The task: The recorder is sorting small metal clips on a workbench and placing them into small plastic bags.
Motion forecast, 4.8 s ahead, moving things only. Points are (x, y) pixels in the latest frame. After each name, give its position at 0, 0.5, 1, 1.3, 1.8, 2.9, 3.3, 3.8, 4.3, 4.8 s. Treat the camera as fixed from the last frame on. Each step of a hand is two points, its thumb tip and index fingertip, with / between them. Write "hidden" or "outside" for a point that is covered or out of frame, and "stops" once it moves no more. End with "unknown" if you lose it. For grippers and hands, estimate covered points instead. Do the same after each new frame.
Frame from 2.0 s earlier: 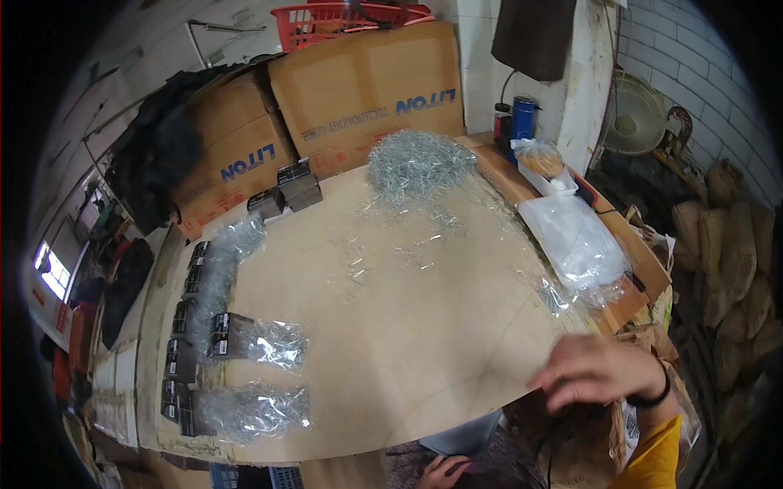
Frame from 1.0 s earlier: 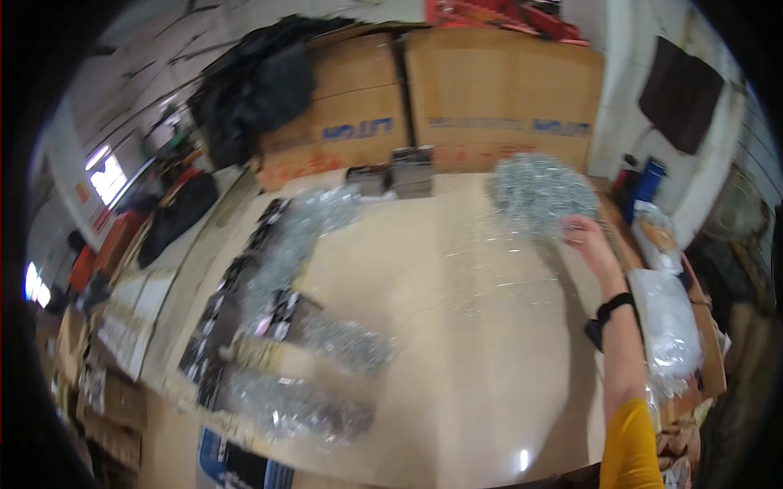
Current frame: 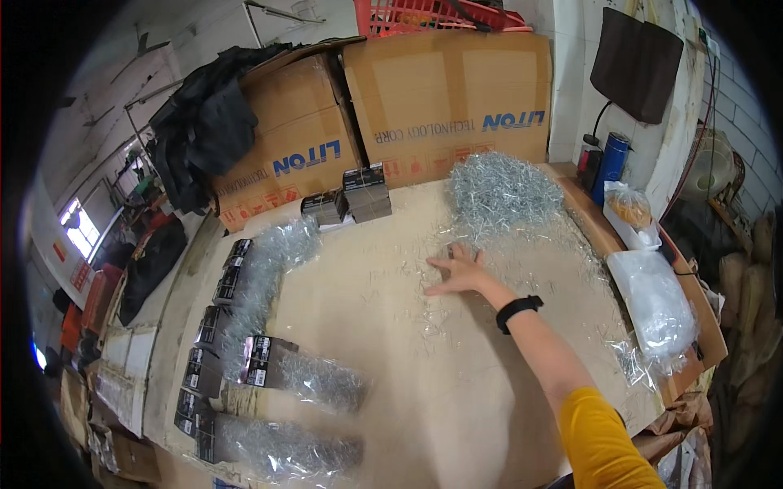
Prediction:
handful of loose metal clips: hidden (514, 299) (487, 353) (491, 361) (534, 427) (519, 459) (518, 487) hidden hidden hidden
right hand: (425, 292)/(432, 257) (524, 311)/(524, 284) (464, 359)/(449, 326) (463, 351)/(457, 320) (564, 438)/(542, 422) outside/(505, 461) outside/(499, 478) (523, 438)/(504, 424) outside (522, 409)/(531, 374)

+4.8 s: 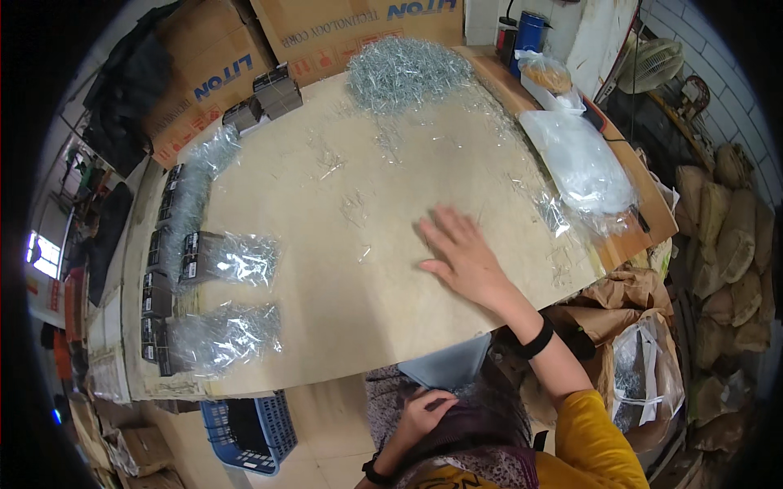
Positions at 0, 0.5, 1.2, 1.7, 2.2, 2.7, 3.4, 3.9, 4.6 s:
small clear plastic bag: (464, 395) (470, 400) (458, 411) (363, 315) (247, 252) (237, 262) hidden hidden hidden
stack of clear bags filled with clips: (246, 259) (246, 259) (246, 259) (246, 259) (246, 259) (239, 262) (230, 260) (231, 275) (217, 175)
left hand: (454, 403)/(452, 399) (455, 409)/(452, 405) (439, 403)/(441, 389) (349, 320)/(341, 306) (253, 259)/(233, 249) (219, 288)/(207, 280) (227, 283)/(218, 266) (229, 284)/(207, 268) (302, 362)/(277, 357)
right hand: (427, 260)/(430, 222) (481, 384)/(465, 383) (470, 402)/(466, 398) (466, 324)/(458, 303) (391, 135)/(389, 123) (280, 270)/(256, 236) (271, 273)/(218, 237) (267, 284)/(229, 272) (237, 196)/(225, 164)

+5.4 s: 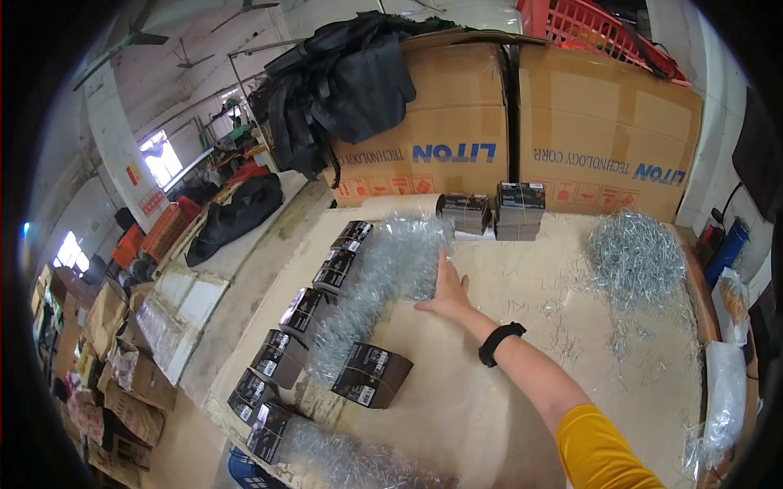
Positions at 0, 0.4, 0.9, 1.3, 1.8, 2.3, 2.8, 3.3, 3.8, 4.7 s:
large tangled clump of metal clips: (636, 257) (636, 257) (636, 257) (636, 257) (637, 278) (622, 317) (636, 345) (693, 289) (657, 329) (677, 295)
left hand: outside outside outside outside outside (597, 339)/(602, 289) (616, 368)/(617, 325) (666, 307)/(692, 278) (619, 331)/(633, 306) (630, 281)/(651, 274)
right hand: (416, 306)/(444, 252) (402, 293)/(415, 254) (386, 283)/(387, 277) (517, 247)/(520, 219) (621, 298)/(628, 274) (641, 322)/(644, 284) (672, 346)/(675, 317) (735, 311)/(746, 290) (707, 315)/(712, 297) (713, 305)/(716, 281)

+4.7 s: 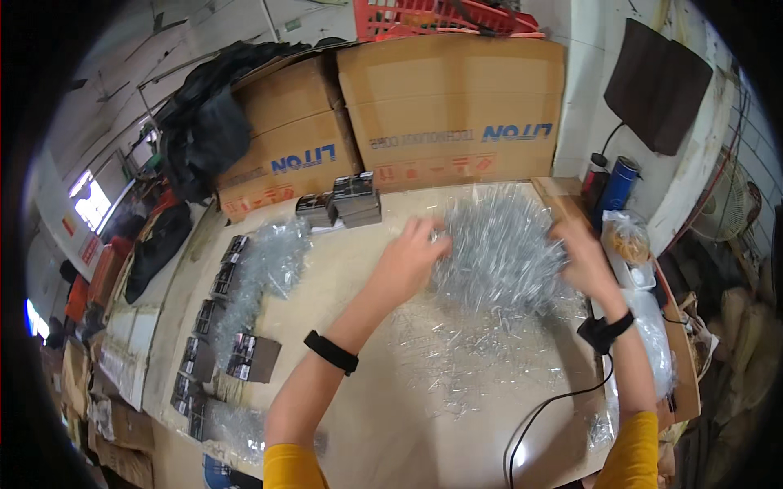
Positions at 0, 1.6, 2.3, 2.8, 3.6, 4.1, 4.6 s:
large tangled clump of metal clips: (499, 254) (480, 168) (485, 214) stops
left hand: (424, 251)/(443, 241) (411, 168)/(406, 148) (452, 394)/(446, 348) (439, 423)/(442, 401) (385, 357)/(380, 344) (442, 427)/(440, 389) (455, 431)/(464, 417)
right hand: (565, 256)/(558, 232) (548, 173)/(559, 159) (487, 350)/(478, 317) (520, 291)/(519, 286) (557, 289)/(555, 272) (509, 404)/(500, 373) (612, 465)/(612, 451)

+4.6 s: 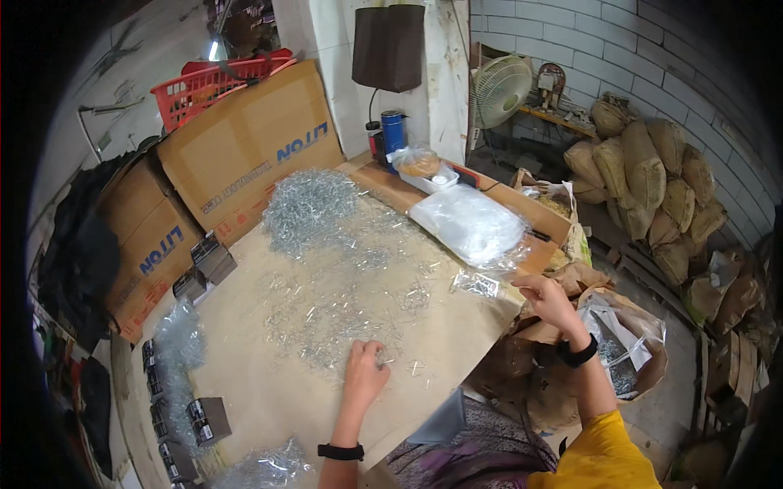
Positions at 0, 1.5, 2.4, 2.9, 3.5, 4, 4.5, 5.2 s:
small clear plastic bag: hidden (506, 266) (453, 436) (479, 460) (514, 447) (508, 442) (504, 438) (494, 455)
left hand: (384, 362)/(380, 346) (349, 380)/(335, 372) (440, 437)/(438, 435) (450, 460)/(442, 457) (461, 440)/(463, 438) (445, 448)/(439, 446) (374, 425)/(343, 407) (475, 459)/(472, 463)
right hand: (522, 296)/(512, 287) (505, 270)/(508, 268) (461, 424)/(453, 416) (495, 445)/(484, 446) (506, 433)/(504, 431) (505, 427)/(502, 425) (498, 423)/(495, 421) (485, 434)/(492, 439)

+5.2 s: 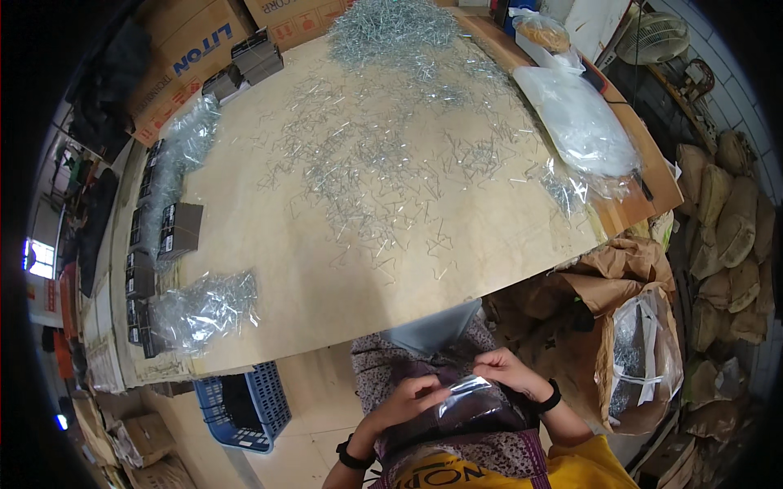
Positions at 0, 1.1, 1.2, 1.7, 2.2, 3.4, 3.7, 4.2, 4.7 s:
small clear plastic bag: (466, 400) hidden hidden hidden hidden hidden hidden (452, 363) (451, 373)
handful of loose metal clips: (398, 244) (398, 244) (398, 244) (393, 244) (404, 274) (422, 302) (439, 333) hidden hidden
left hand: (445, 392)/(438, 394) (438, 374)/(440, 366) (442, 371)/(442, 362) (441, 368)/(440, 361) (440, 368)/(439, 360) (445, 374)/(440, 365) (443, 378)/(440, 370) (446, 381)/(446, 372) (448, 389)/(450, 384)
right hand: (471, 370)/(474, 379) (422, 294)/(434, 245) (392, 274)/(402, 207) (418, 263)/(401, 249) (425, 276)/(387, 262) (418, 346)/(414, 302) (451, 360)/(431, 348) (460, 373)/(454, 351) (466, 382)/(452, 378)

